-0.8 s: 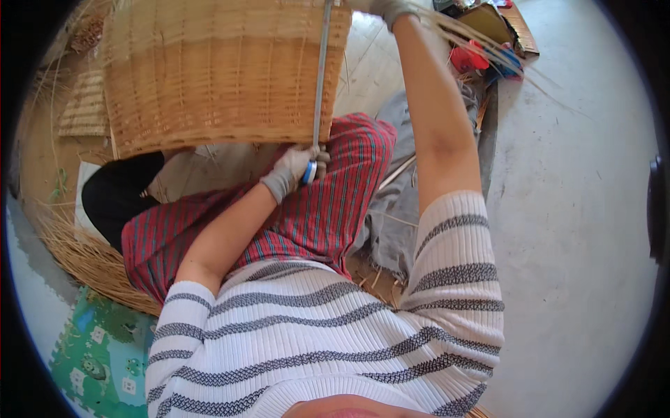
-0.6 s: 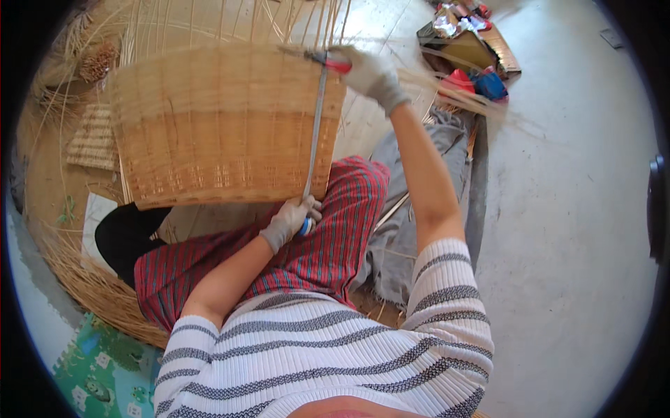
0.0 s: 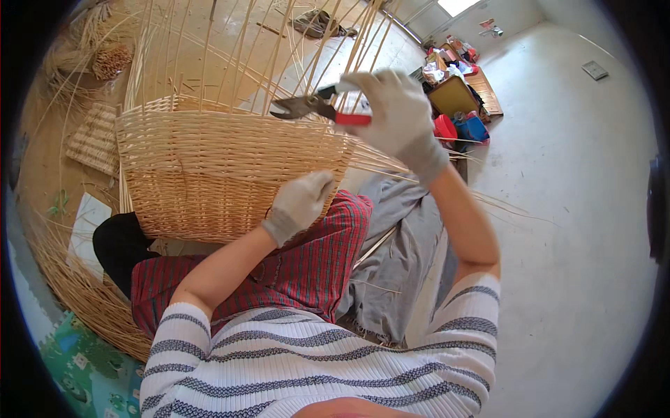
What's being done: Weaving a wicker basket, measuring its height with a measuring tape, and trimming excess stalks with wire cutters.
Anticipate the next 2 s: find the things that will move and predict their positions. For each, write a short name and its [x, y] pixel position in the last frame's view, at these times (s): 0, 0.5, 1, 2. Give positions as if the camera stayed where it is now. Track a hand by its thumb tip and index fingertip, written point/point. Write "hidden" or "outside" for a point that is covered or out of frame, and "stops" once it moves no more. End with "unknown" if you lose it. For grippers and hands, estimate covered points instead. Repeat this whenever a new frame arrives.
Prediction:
blue and white measuring tape: [317, 194] [308, 141] [325, 159] [348, 209]
red-handled cutters: [317, 107] [295, 90] [323, 94] [382, 115]
left hand: [331, 185]/[330, 177] [339, 128]/[336, 124] [353, 145]/[357, 134] [387, 201]/[389, 193]
right hand: [346, 123]/[348, 86] [321, 70]/[314, 61] [348, 82]/[345, 68] [407, 97]/[398, 93]

